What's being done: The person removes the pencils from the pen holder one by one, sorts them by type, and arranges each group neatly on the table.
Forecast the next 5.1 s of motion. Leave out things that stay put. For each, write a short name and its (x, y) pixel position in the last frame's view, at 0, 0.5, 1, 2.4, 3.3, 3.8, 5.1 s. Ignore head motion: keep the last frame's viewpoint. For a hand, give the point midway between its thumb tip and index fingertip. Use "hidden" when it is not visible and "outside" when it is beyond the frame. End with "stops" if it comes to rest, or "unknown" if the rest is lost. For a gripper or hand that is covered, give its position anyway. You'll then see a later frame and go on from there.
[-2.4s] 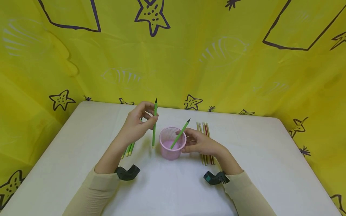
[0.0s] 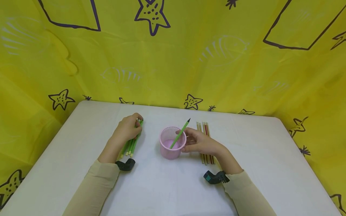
green pencil: (137, 137) (135, 145) stops
green pencil: (180, 134) (180, 134) (180, 134) (179, 133) (168, 124) (166, 121) (163, 119)
left hand: (144, 123) (155, 120) (187, 139) (187, 136) (172, 120) (169, 118) (165, 112)

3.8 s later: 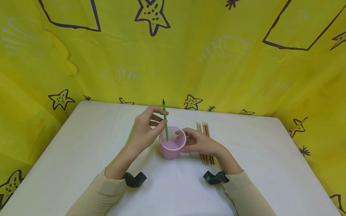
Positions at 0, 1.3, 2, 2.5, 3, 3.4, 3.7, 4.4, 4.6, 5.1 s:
green pencil: (165, 121) (163, 119) (161, 118) (157, 115) (154, 113) (151, 110) (150, 110) (149, 110) (149, 111) (148, 114)
left hand: (169, 118) (165, 112) (163, 111) (159, 108) (156, 105) (153, 103) (152, 103) (151, 105) stops

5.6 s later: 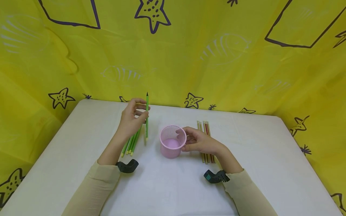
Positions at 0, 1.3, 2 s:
green pencil: (147, 117) (146, 122) (146, 128)
left hand: (150, 108) (152, 119) (151, 123)

